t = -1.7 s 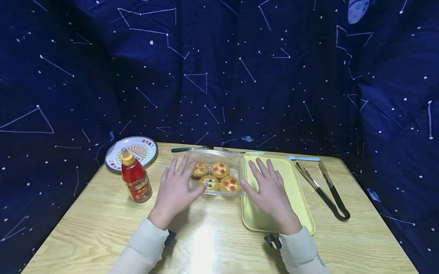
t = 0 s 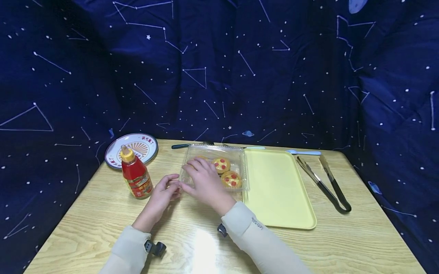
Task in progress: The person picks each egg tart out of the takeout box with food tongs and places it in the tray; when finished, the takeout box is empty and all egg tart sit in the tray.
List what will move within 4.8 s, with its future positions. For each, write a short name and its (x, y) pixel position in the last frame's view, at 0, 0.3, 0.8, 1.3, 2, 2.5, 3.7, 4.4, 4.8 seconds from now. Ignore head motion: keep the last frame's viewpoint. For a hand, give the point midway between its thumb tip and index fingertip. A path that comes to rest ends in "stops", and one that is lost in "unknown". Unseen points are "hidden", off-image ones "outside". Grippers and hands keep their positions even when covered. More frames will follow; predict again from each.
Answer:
right hand: (187, 174) (186, 175) (186, 176) (186, 175) (189, 173) (199, 172) (227, 174) (231, 174) (235, 174)

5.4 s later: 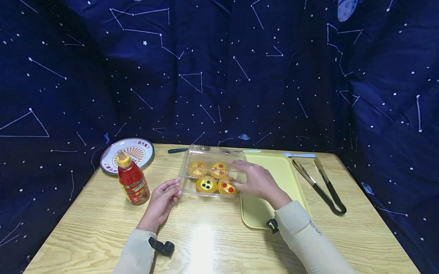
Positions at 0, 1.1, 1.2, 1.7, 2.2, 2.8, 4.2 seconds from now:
clear plastic takeout box: (212, 171) (213, 162) (213, 161) (214, 157) stops
right hand: (235, 173) (251, 134) (253, 131) (251, 130) (249, 144) (257, 141) (319, 170)

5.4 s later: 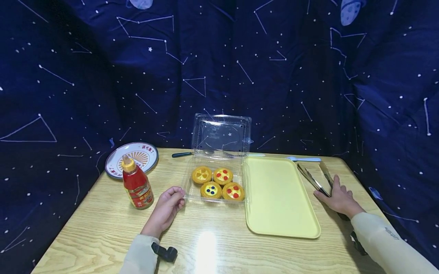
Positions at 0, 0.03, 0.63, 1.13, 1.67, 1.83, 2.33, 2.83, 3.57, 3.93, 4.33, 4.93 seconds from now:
metal tongs with black handle: (326, 189) (326, 189) (332, 187) (322, 173) (296, 170) (287, 168) (257, 169) (236, 174) (225, 178) (224, 179) (222, 180) (228, 174)
egg tart with orange fruit pieces: (202, 175) (202, 175) (202, 175) (202, 175) (202, 175) (202, 175) (202, 175) (202, 175) (202, 175) (202, 174) (201, 174) (206, 166)
right hand: (331, 183) (331, 183) (335, 183) (324, 176) (300, 170) (290, 168) (260, 169) (238, 173) (228, 178) (226, 179) (224, 179) (230, 174)

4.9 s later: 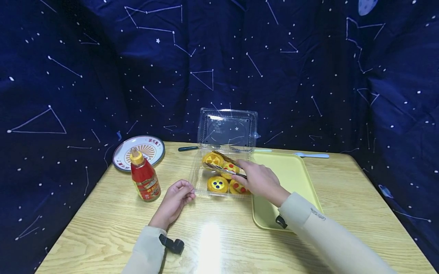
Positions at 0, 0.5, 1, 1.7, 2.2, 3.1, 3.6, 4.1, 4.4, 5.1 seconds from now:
metal tongs with black handle: (235, 170) (252, 166) (275, 164) (285, 168) (284, 168) (272, 168) (258, 173) (253, 175) (250, 175) (248, 175)
egg tart with orange fruit pieces: (213, 161) (229, 156) (252, 152) (266, 159) stops
right hand: (237, 169) (254, 166) (278, 165) (289, 169) (288, 169) (274, 169) (261, 174) (256, 176) (253, 177) (252, 177)

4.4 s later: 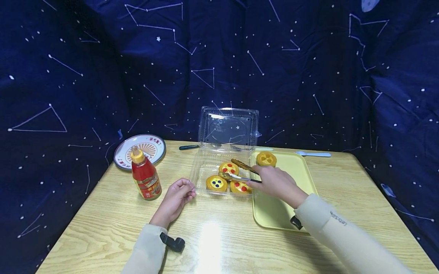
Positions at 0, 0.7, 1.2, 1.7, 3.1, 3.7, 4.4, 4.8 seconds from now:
metal tongs with black handle: (251, 174) (249, 174) (261, 169) (285, 166) (309, 171) (308, 168) (284, 169) (268, 172)
egg tart with red berries: (228, 170) (228, 169) (237, 161) (261, 153) (288, 161) stops
right hand: (254, 176) (252, 176) (264, 171) (287, 167) (311, 171) (312, 168) (288, 169) (272, 173)

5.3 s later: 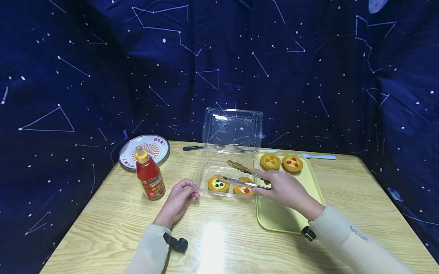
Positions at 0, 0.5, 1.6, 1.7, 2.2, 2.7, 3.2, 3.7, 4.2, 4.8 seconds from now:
metal tongs with black handle: (254, 179) (248, 183) (243, 183) (242, 183) (244, 181) (251, 178) (263, 178) (281, 181) (298, 185) (294, 189)
egg tart with blueberries: (218, 184) (218, 184) (219, 182) (219, 181) (219, 178) (225, 171) (236, 168) (255, 167) (274, 170) (272, 175)
right hand: (257, 180) (249, 184) (245, 185) (245, 185) (246, 183) (254, 180) (266, 180) (284, 183) (301, 186) (297, 189)

